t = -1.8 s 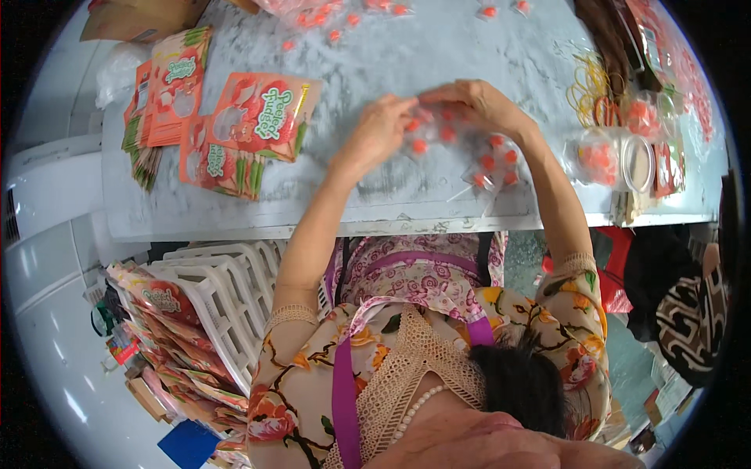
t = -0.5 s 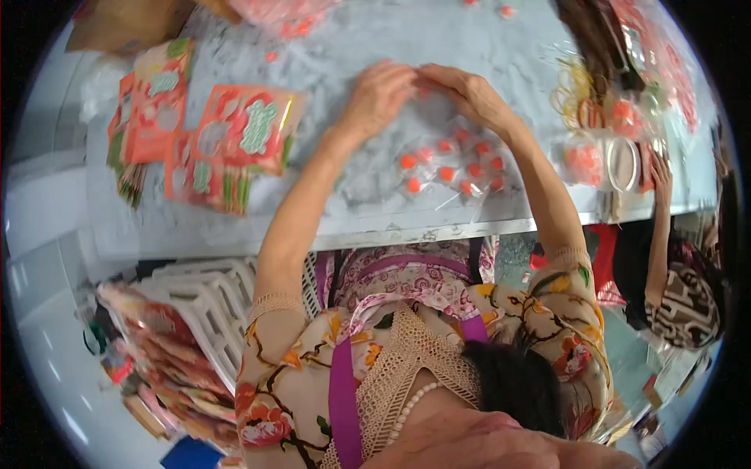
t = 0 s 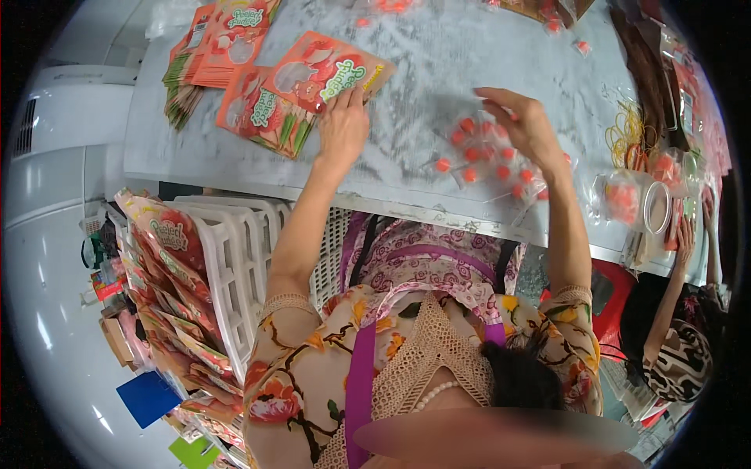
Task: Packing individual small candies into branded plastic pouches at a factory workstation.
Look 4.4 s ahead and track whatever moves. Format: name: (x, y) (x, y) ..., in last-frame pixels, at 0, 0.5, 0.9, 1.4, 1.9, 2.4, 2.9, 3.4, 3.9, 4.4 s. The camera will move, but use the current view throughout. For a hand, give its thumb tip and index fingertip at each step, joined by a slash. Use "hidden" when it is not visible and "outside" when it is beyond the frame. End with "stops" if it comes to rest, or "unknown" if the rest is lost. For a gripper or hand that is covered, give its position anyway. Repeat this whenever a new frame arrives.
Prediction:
orange branded candy pouch: (327, 75) (361, 78) (377, 86) (409, 78) (384, 88) (382, 89) (382, 88) (430, 91) (458, 107) (450, 106)
handful of wrapped orange candies: (466, 149) (466, 149) (466, 149) (466, 149) (481, 146) (473, 144) (464, 147) (516, 123) (519, 89) (487, 96)
left hand: (363, 109)/(359, 87) (386, 117)/(367, 125) (396, 125)/(394, 115) (374, 93)/(393, 82) (346, 84)/(366, 70) (352, 91)/(368, 73) (357, 91)/(367, 72) (402, 85)/(424, 70) (441, 89)/(455, 81) (441, 76)/(459, 70)
right hand: (492, 110)/(481, 93) (410, 122)/(394, 108) (415, 131)/(404, 120) (425, 142)/(416, 130) (439, 149)/(458, 108) (412, 163)/(438, 112) (421, 161)/(432, 135) (491, 108)/(500, 98) (484, 58)/(488, 58) (465, 87)/(465, 54)

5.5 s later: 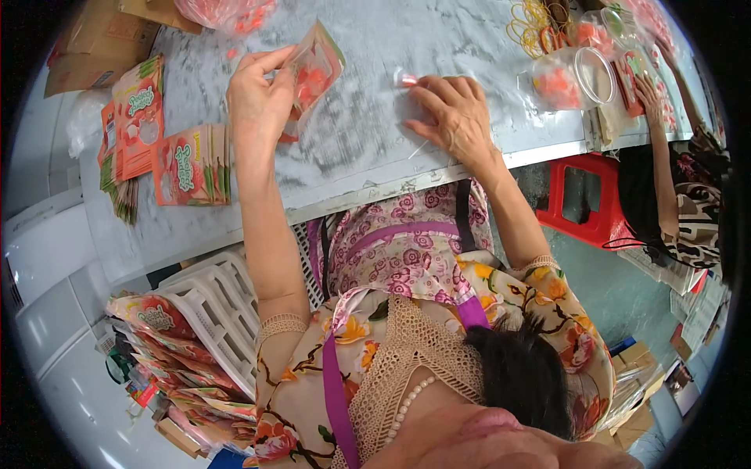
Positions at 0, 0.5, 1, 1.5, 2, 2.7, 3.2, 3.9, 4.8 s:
orange branded candy pouch: (310, 77) (340, 71) (363, 68) (351, 61) (338, 36) (334, 41) (327, 52) (314, 104) (319, 119)
handful of wrapped orange candies: (311, 84) (339, 78) hidden hidden hidden hidden hidden hidden hidden
handful of wrapped orange candies: (444, 106) (454, 73) (380, 38) (359, 38) (329, 35) (328, 40) hidden hidden hidden
left hand: (282, 68)/(289, 47) (320, 57)/(324, 37) (345, 50)/(358, 36) (326, 42)/(342, 21) (298, 19)/outside (294, 33)/outside (292, 53)/(289, 34) (291, 94)/(286, 77) (298, 97)/(298, 86)
right hand: (413, 119)/(416, 88) (439, 56)/(438, 45) outside outside (421, 75)/(417, 65) (366, 70)/(369, 25) (375, 44)/(367, 35) (331, 61)/(335, 52) (318, 87)/(328, 70)

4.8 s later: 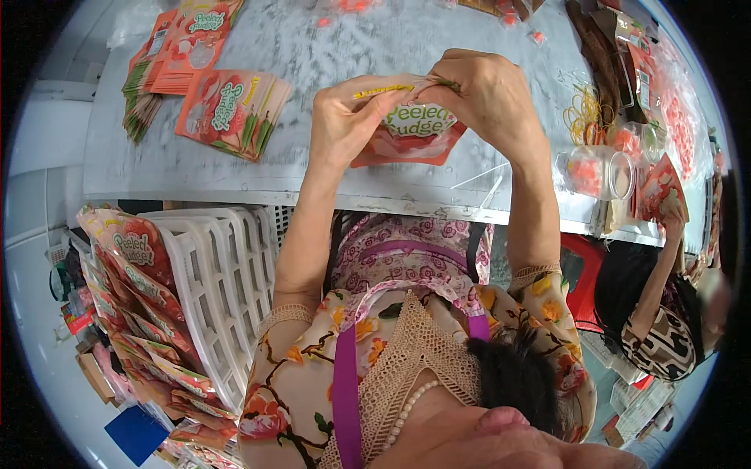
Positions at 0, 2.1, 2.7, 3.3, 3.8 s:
orange branded candy pouch: (411, 122) (93, 393) hidden hidden hidden
handful of wrapped orange candies: hidden hidden hidden (429, 59) (487, 151)
left hand: (403, 93)/(404, 84) (76, 370)/(63, 360) (87, 394)/(79, 383) (392, 59)/(402, 41) (427, 101)/(444, 82)
right hand: (425, 95)/(438, 85) (377, 90)/(370, 81) outside (444, 40)/(442, 25) (522, 92)/(516, 82)

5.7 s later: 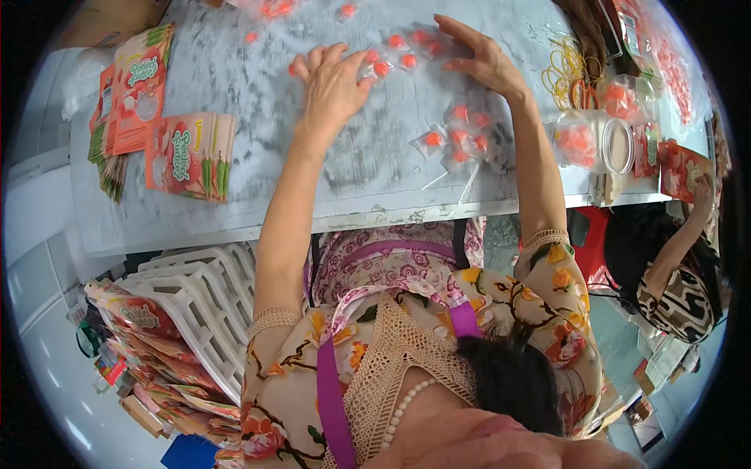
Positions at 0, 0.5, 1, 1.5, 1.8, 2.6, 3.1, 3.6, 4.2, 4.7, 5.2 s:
handful of wrapped orange candies: (401, 52) (401, 52) (401, 52) (401, 52) (401, 52) (401, 52) (405, 62) (425, 78) (390, 120) stops
left hand: (367, 81)/(361, 56) (336, 83)/(335, 64) (386, 54)/(392, 36) (353, 56)/(358, 34) (412, 68)/(411, 51) (274, 41)/(259, 29) (279, 74)/(278, 59) (281, 55)/(288, 42) (377, 103)/(358, 72) (314, 112)/(291, 84) (204, 163)/(199, 158)
right hand: (449, 66)/(437, 21) (472, 41)/(469, 18) (476, 36)/(469, 21) (481, 36)/(473, 22) (481, 36)/(473, 22) (435, 41)/(432, 19) (389, 71)/(389, 46) (437, 74)/(431, 52) (469, 70)/(467, 46) (472, 84)/(462, 65) (347, 139)/(330, 125)

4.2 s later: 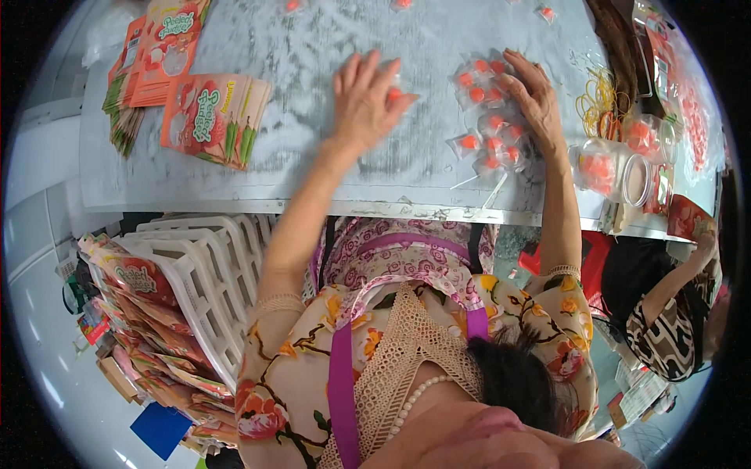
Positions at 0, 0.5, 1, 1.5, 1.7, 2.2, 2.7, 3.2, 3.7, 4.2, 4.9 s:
orange branded candy pouch: (202, 115) (202, 115) (195, 120) (236, 106) (246, 108) (276, 91) (289, 98) (254, 83) (363, 71) (381, 78) (367, 88)
few overlapping orange candy pouches: hidden hidden hidden (179, 159) (183, 159) (304, 103) stops
handful of wrapped orange candies: (483, 82) (483, 82) (483, 82) (483, 82) (483, 82) (483, 82) (483, 82) (445, 108) (436, 106) (481, 76) (439, 74)
left hand: (413, 95)/(399, 62) (351, 93)/(333, 61) (223, 128)/(219, 122) (275, 137)/(265, 136) (284, 133)/(273, 138) (295, 127)/(292, 115) (255, 101)/(269, 84) (213, 95)/(228, 62) (335, 63)/(349, 45) (387, 73)/(400, 54) (400, 67)/(414, 44)
right hand: (508, 80)/(508, 57) (510, 94)/(502, 75) (384, 125)/(369, 108) (295, 141)/(273, 130) (308, 140)/(284, 129) (329, 137)/(316, 129) (338, 135)/(318, 118) (399, 130)/(414, 85) (418, 108)/(421, 97) (498, 49)/(496, 48) (439, 66)/(435, 60)

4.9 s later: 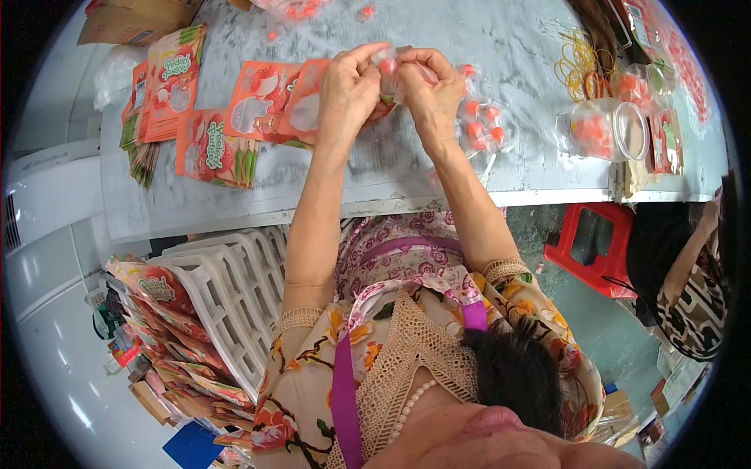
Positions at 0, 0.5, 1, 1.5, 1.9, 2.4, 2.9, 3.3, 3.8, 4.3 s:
orange branded candy pouch: (341, 96) (350, 99) (348, 102) (350, 92) (354, 102) (360, 95) (372, 81) (335, 75) (343, 77) (401, 71)
handful of wrapped orange candies: (413, 73) (419, 67) (412, 68) (422, 69) (414, 69) (418, 74) (389, 71) (336, 76) (344, 81) hidden
handful of wrapped orange candies: (482, 127) (482, 127) (482, 127) (482, 127) (482, 127) (482, 127) (482, 127) (474, 134) (453, 139) (500, 84)
left hand: (372, 73)/(382, 50) (380, 75)/(395, 64) (389, 74)/(385, 57) (396, 80)/(398, 59) (392, 76)/(395, 56) (399, 79)/(403, 59) (365, 65)/(373, 44) (321, 59)/(319, 33) (327, 60)/(325, 37) (382, 69)/(394, 47)
right hand: (404, 63)/(400, 59) (407, 56)/(414, 47) (404, 66)/(408, 38) (422, 63)/(417, 33) (419, 64)/(415, 34) (415, 38)/(425, 4) (478, 26)/outside (437, 156)/(454, 108) (427, 160)/(430, 124) (478, 84)/(474, 75)

